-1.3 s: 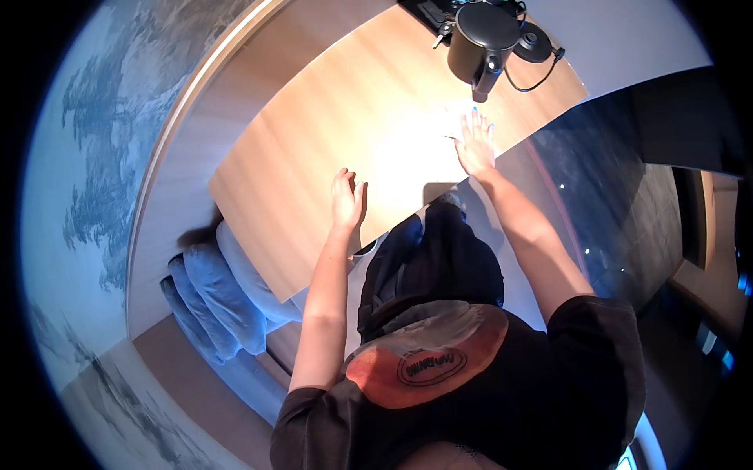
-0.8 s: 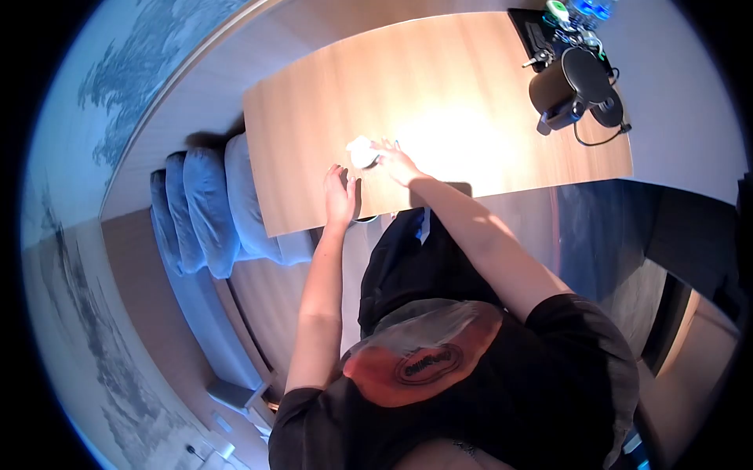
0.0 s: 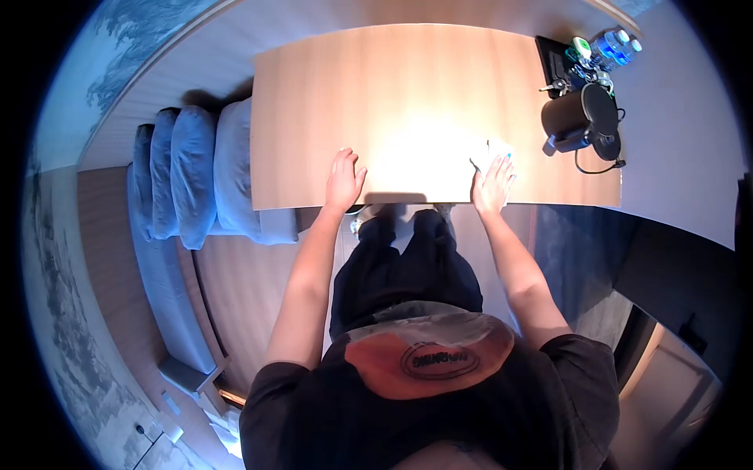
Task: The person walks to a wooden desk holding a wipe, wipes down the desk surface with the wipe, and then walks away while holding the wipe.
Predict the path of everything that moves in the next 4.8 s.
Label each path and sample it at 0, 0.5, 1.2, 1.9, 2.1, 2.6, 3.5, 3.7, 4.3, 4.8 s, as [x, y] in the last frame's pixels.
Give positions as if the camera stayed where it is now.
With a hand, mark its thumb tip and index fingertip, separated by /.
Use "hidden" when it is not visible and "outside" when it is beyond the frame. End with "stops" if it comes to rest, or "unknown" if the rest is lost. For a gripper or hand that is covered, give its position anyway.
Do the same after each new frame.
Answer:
white wipe: [489, 159] [332, 165] [396, 94] [288, 150] [311, 81] [284, 138] [361, 150] [302, 188] [403, 290] [514, 401]
left hand: [363, 168]/[354, 155] [300, 188]/[291, 174] [299, 179]/[291, 167] [284, 177]/[277, 172] [280, 181]/[276, 178] [272, 197]/[269, 195] [272, 227]/[272, 224] [270, 239]/[272, 237] [361, 254]/[366, 256] [519, 394]/[529, 389]
right hand: [479, 174]/[500, 155] [333, 185]/[342, 160] [394, 105]/[414, 88] [299, 155]/[288, 140] [321, 85]/[316, 68] [296, 139]/[283, 131] [366, 163]/[363, 142] [313, 197]/[303, 181] [412, 291]/[407, 279] [522, 407]/[522, 397]

